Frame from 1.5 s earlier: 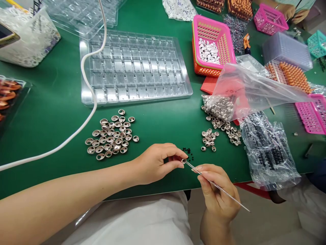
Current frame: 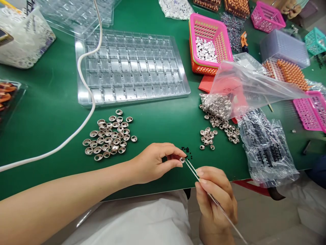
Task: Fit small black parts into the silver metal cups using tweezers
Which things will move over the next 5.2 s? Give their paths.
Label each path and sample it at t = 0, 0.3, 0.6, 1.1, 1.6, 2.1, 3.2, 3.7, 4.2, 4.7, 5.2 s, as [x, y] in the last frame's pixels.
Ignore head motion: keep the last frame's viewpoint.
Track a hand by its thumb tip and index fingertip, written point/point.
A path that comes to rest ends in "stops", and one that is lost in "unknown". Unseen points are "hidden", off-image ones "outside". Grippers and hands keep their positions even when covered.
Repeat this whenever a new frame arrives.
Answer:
metal tweezers: [215, 201] [208, 202] [201, 204] [197, 206] [196, 210] [195, 210] [196, 208] [196, 208] [197, 210] [196, 207] [201, 202]
silver metal cup: [182, 160] [184, 167] [184, 172] [184, 176] [186, 178] [184, 178] [185, 179] [185, 177] [185, 178] [184, 177] [185, 171]
left hand: [183, 162]/[187, 159] [184, 169]/[189, 167] [184, 175]/[190, 173] [185, 179]/[191, 179] [185, 181]/[191, 181] [183, 179]/[190, 181] [185, 182]/[190, 183] [185, 179]/[190, 182] [185, 181]/[189, 183] [184, 178]/[189, 181] [188, 177]/[190, 173]

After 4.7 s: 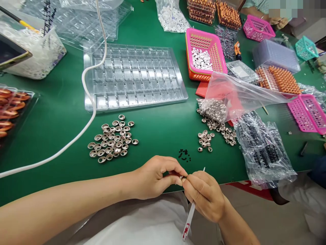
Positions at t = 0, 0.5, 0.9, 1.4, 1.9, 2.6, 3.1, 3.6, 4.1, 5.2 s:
metal tweezers: [193, 206] [198, 200] [199, 201] [194, 206] [194, 210] [208, 203] [203, 201] [210, 191] [224, 191] [233, 180]
silver metal cup: [182, 178] [182, 172] [182, 173] [183, 178] [182, 182] [184, 175] [184, 177] [170, 156] hidden [138, 143]
silver metal cup: [200, 149] [200, 149] [200, 149] [200, 149] [200, 149] [200, 149] [200, 149] [200, 149] [200, 149] [186, 152]
left hand: [182, 179]/[186, 181] [185, 177]/[187, 173] [186, 180]/[187, 174] [183, 184]/[187, 182] [183, 185]/[188, 185] [187, 182]/[186, 175] [188, 186]/[187, 177] [170, 159]/[172, 158] [156, 147]/[149, 152] [186, 155]/[186, 153]
right hand: [191, 191]/[180, 182] [189, 178]/[187, 175] [189, 181]/[187, 178] [193, 193]/[183, 183] [194, 198]/[180, 186] [193, 180]/[195, 178] [189, 181]/[189, 179] [199, 176]/[198, 174] [214, 177]/[210, 172] [224, 175]/[223, 172]

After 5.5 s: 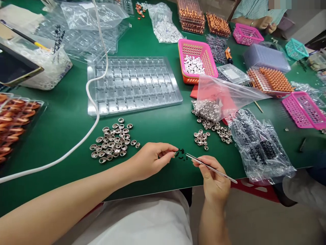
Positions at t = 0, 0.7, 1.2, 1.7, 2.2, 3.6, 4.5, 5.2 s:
metal tweezers: [211, 168] [201, 170] [199, 170] [198, 171] [206, 170] [205, 176] [211, 172] [199, 168]
silver metal cup: [176, 153] [169, 140] [170, 141] [170, 141] [171, 146] [178, 162] [171, 144] [162, 132]
left hand: [175, 154]/[178, 154] [173, 141]/[174, 141] [173, 142]/[173, 141] [174, 143]/[174, 142] [175, 149]/[177, 145] [180, 167]/[183, 163] [177, 145]/[178, 145] [168, 135]/[168, 133]
right hand: [201, 166]/[202, 162] [190, 167]/[189, 163] [188, 167]/[187, 163] [188, 167]/[186, 163] [196, 165]/[196, 164] [197, 172]/[201, 170] [202, 166]/[204, 166] [187, 164]/[187, 160]

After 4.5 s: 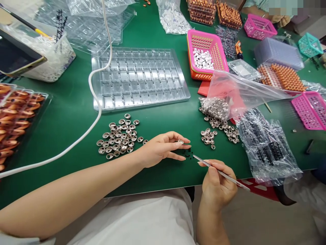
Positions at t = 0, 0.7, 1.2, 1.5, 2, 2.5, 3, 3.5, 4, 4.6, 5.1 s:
metal tweezers: [221, 172] [207, 168] [196, 169] [195, 169] [195, 170] [200, 171] [213, 189] [206, 189] [204, 189] [201, 193] [219, 200]
silver metal cup: [181, 142] [172, 130] [168, 147] [168, 146] [167, 146] [168, 146] [179, 160] [178, 161] [178, 161] [178, 160] [178, 164]
tiny black part: hidden [174, 152] [174, 152] [174, 152] [174, 152] [176, 154] [182, 162] [179, 161] [178, 161] [178, 160] [179, 164]
left hand: [186, 144]/[186, 143] [178, 134]/[177, 131] [169, 150]/[172, 147] [168, 149]/[172, 147] [168, 149]/[171, 148] [169, 150]/[171, 147] [179, 164]/[182, 160] [178, 164]/[182, 160] [177, 164]/[182, 159] [178, 164]/[182, 160] [178, 166]/[182, 164]
right hand: [211, 166]/[214, 166] [194, 163]/[195, 159] [186, 165]/[185, 161] [185, 164]/[184, 160] [184, 165]/[183, 160] [189, 166]/[189, 164] [198, 179]/[201, 177] [191, 178]/[193, 176] [190, 178]/[191, 175] [188, 180]/[188, 177] [204, 182]/[197, 176]

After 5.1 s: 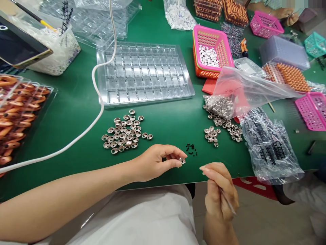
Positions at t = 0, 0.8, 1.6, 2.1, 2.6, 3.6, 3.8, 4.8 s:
metal tweezers: [224, 195] [196, 199] [194, 203] [192, 196] [198, 200] [191, 194] [193, 194] [194, 191]
silver metal cup: [182, 161] [182, 173] [183, 177] [181, 170] stops
left hand: [182, 163]/[186, 160] [181, 174]/[188, 175] [180, 176]/[187, 176] [181, 172]/[187, 171] [182, 175]/[187, 171] [180, 174]/[188, 176] [180, 174]/[187, 175] [180, 174]/[186, 173]
right hand: [208, 179]/[202, 172] [189, 183]/[182, 177] [191, 190]/[181, 182] [190, 182]/[182, 175] [191, 177]/[189, 176] [189, 182]/[179, 181] [189, 183]/[181, 180] [190, 178]/[183, 178]

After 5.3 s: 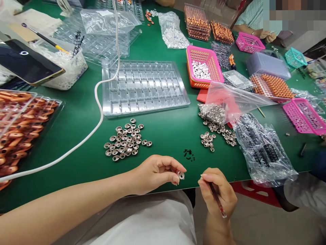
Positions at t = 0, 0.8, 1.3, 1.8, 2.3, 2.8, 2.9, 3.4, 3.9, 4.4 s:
metal tweezers: [215, 194] [216, 192] [224, 155] [223, 158] [221, 161] [220, 164] [228, 169] [217, 162] [213, 160] [212, 161]
small bunch of silver metal cups: [207, 141] [207, 141] [208, 141] [202, 136] [185, 136] stops
left hand: [181, 181]/[184, 174] [151, 147]/[151, 144] [201, 143]/[208, 132] [197, 138]/[202, 134] [177, 142]/[183, 133] [170, 144]/[177, 137] [171, 143]/[179, 137] [173, 149]/[178, 143] [178, 151]/[178, 145] [178, 151]/[177, 146]
right hand: [201, 180]/[203, 179] [203, 180]/[204, 180] [218, 152]/[220, 145] [198, 142]/[200, 132] [189, 142]/[187, 132] [213, 164]/[209, 156] [220, 166]/[214, 158] [224, 161]/[211, 160] [210, 160]/[210, 157] [209, 161]/[209, 158]

